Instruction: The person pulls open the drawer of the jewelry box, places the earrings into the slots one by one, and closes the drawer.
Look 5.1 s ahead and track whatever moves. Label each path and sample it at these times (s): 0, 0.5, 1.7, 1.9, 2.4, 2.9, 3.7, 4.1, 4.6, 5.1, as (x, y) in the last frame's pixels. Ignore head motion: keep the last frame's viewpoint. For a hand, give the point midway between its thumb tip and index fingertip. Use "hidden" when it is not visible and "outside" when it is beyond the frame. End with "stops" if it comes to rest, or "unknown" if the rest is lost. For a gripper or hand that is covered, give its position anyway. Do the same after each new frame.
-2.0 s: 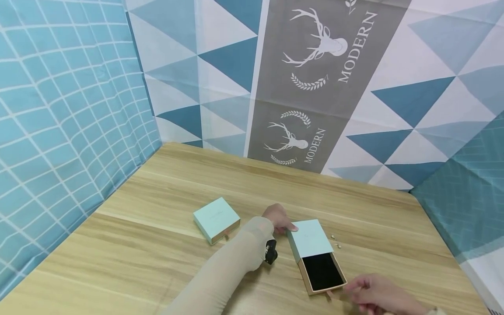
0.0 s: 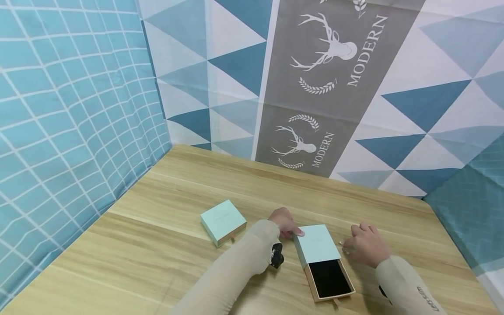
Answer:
small pearl earring: (346, 252) (346, 252) (346, 253) (347, 251) (353, 252) (352, 257) (340, 262) (331, 266) stops
right hand: (344, 256) (344, 255) (345, 256) (346, 253) (352, 252) (356, 256) (344, 260) (333, 268) stops

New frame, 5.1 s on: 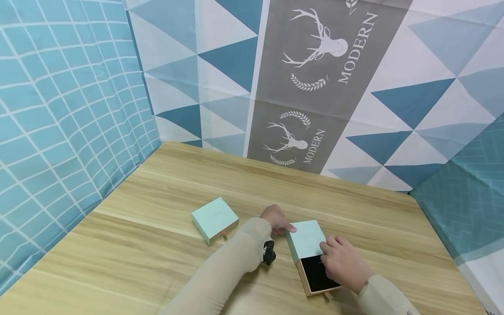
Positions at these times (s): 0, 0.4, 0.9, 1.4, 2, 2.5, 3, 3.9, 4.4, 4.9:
right hand: (327, 264) (326, 263) (324, 263) (321, 267) (316, 268) (313, 269) (315, 267) (315, 265) (331, 243) (333, 242)

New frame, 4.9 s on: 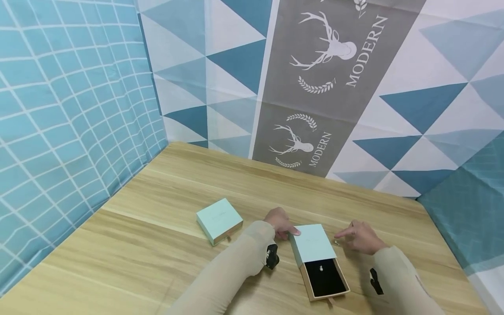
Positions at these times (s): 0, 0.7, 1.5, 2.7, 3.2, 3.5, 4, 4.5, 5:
small pearl earring: (335, 242) (335, 242) (335, 243) (335, 244) (336, 244) (339, 244) (345, 245) (349, 254) (347, 262)
right hand: (338, 247) (333, 248) (333, 250) (334, 248) (335, 250) (338, 251) (348, 248) (349, 252) (352, 261)

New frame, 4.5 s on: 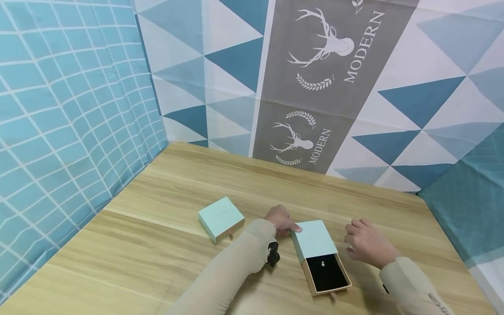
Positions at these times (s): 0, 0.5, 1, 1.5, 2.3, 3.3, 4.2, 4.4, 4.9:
small pearl earring: (349, 249) (348, 258) (343, 266) (337, 270) hidden hidden hidden (329, 273) (329, 273)
right hand: (349, 248) (352, 256) (348, 266) (343, 269) (336, 268) (332, 270) (330, 270) (331, 272) (330, 276)

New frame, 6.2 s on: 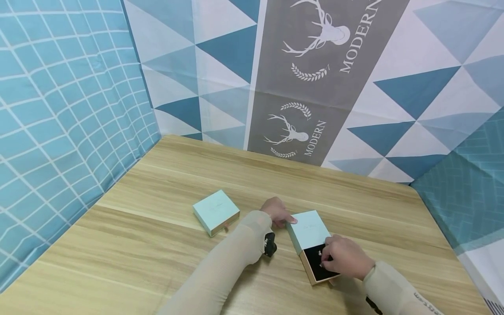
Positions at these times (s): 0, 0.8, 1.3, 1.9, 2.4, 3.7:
mint green jewelry box with sliding drawer: (314, 246) (315, 247) (316, 246) (317, 246) (316, 245) (309, 234)
right hand: (321, 269) (317, 264) (340, 279) (332, 292) (327, 284) (311, 262)

